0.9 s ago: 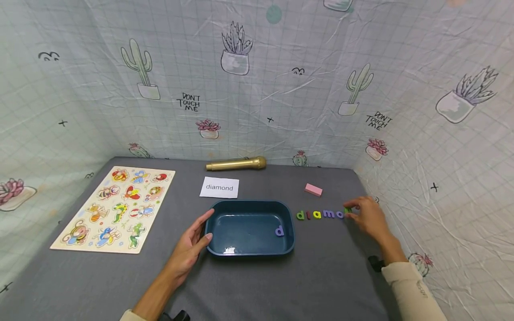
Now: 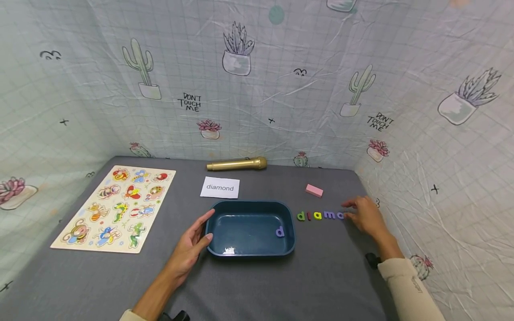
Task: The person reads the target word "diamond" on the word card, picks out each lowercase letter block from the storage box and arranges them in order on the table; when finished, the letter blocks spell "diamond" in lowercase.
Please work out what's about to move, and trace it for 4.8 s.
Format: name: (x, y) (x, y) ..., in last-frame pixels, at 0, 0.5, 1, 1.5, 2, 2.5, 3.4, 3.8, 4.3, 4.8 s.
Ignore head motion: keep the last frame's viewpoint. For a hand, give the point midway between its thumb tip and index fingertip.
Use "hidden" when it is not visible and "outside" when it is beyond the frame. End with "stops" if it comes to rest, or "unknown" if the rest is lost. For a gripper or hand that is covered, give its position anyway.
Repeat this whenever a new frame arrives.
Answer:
purple lowercase letter d block: (280, 232) (280, 232) (280, 232) (279, 231) (279, 232) (276, 229) (324, 210) (346, 211) (357, 215) hidden
right hand: (342, 211) (307, 210) (278, 227) (272, 233) (274, 234) (273, 231) (321, 214) (344, 212) (356, 215) unknown

